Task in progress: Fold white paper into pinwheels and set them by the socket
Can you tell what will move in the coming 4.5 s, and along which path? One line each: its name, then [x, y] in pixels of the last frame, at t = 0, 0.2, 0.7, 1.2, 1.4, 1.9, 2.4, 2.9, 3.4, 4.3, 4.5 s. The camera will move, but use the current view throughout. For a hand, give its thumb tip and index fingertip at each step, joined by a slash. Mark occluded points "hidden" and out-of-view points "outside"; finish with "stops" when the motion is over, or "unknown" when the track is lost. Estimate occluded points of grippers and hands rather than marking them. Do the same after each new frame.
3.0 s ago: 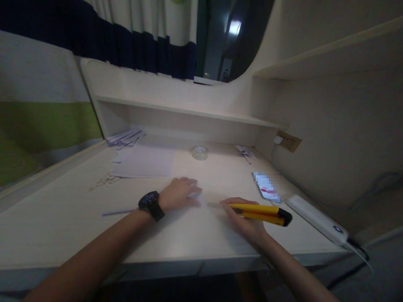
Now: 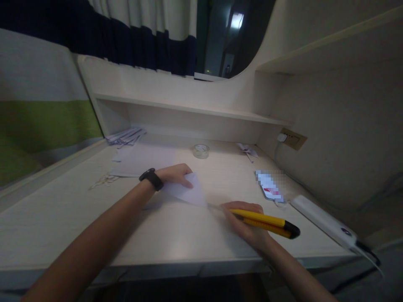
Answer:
yellow utility knife: [261, 221] [261, 218] [265, 220] [270, 221] [271, 213] [272, 200] [257, 193] [250, 194] [246, 196] [262, 206] [264, 207]
white paper folded into a triangle: [190, 190] [190, 189] [193, 191] [194, 196] [194, 195] [193, 200] [199, 210] [194, 210] [195, 205] stops
left hand: [192, 187]/[192, 184] [194, 185]/[192, 183] [197, 186]/[195, 184] [197, 188]/[196, 187] [197, 188]/[197, 186] [196, 193]/[194, 192] [205, 200]/[218, 197] [201, 195]/[196, 182] [201, 200]/[199, 194] [201, 204]/[201, 197] [200, 207]/[201, 197]
right hand: [228, 210]/[223, 210] [227, 210]/[224, 209] [229, 208]/[228, 207] [233, 223]/[226, 219] [232, 213]/[229, 209] [243, 200]/[240, 199] [238, 201]/[234, 195] [232, 199]/[228, 193] [229, 201]/[225, 197] [237, 209]/[234, 204] [237, 209]/[234, 204]

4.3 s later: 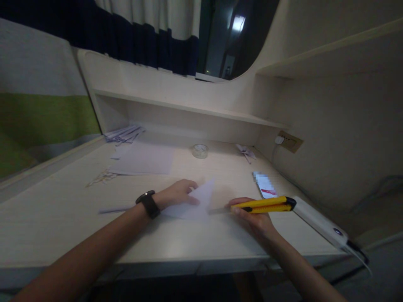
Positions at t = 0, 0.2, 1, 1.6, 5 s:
yellow utility knife: [260, 206] [262, 207] [262, 222] [262, 224] [268, 232]
left hand: [200, 203]/[200, 197] [199, 206]/[200, 196] [199, 206]/[199, 196] [199, 207]/[199, 196] [199, 213]/[203, 202]
right hand: [235, 209]/[233, 204] [235, 209]/[233, 204] [226, 220]/[223, 216] [226, 221]/[222, 218] [230, 223]/[226, 223]

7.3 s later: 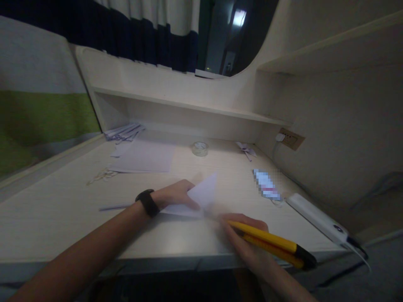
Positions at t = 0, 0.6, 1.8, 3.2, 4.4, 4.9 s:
yellow utility knife: hidden [280, 234] [270, 220] [254, 224] stops
left hand: [200, 210]/[200, 204] [198, 207]/[199, 202] [202, 194]/[205, 186] [202, 199]/[198, 196] stops

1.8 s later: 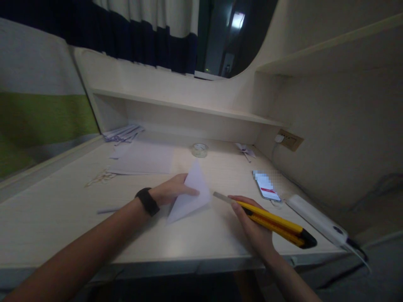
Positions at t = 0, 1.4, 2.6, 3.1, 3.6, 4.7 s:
yellow utility knife: [269, 221] [254, 226] stops
left hand: [201, 195]/[204, 188] [202, 200]/[197, 197] [202, 201]/[198, 198] stops
right hand: [233, 203]/[231, 198] [222, 213]/[219, 207] [223, 211]/[220, 208] stops

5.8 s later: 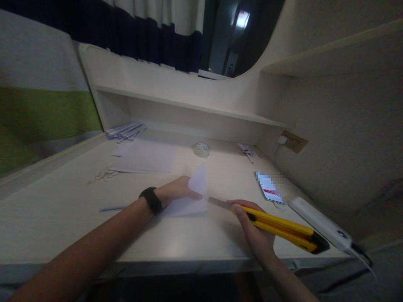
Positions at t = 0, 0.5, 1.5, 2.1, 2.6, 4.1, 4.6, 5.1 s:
yellow utility knife: [278, 226] [279, 206] [270, 214] [270, 214] [272, 217] [271, 217] [273, 219] [273, 220]
white paper folded into a triangle: [193, 198] [185, 215] [189, 213] [192, 208] [194, 208] [196, 209] [188, 207] [188, 207]
left hand: [203, 198]/[203, 195] [198, 209]/[198, 204] [200, 208]/[210, 210] [203, 222]/[209, 215] [204, 219]/[206, 217] [201, 218]/[207, 216] [176, 156]/[178, 151] [188, 180]/[183, 172]
right hand: [236, 206]/[233, 203] [248, 194]/[243, 195] [239, 215]/[235, 210] [238, 214]/[236, 210] [238, 214]/[234, 210] [239, 215]/[235, 215] stops

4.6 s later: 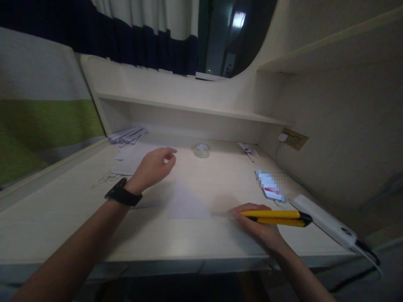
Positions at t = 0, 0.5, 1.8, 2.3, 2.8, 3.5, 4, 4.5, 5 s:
white paper folded into a triangle: [186, 205] [186, 205] [190, 203] [185, 208] [188, 200] [190, 198] [190, 197] [194, 197] [193, 195]
left hand: [174, 157]/[177, 153] [187, 180]/[182, 173] [199, 199]/[200, 191] [192, 201]/[196, 202] [191, 204]/[192, 197] [193, 202]/[195, 193] [193, 203]/[195, 194] [197, 202]/[196, 198] [198, 200]/[197, 197]

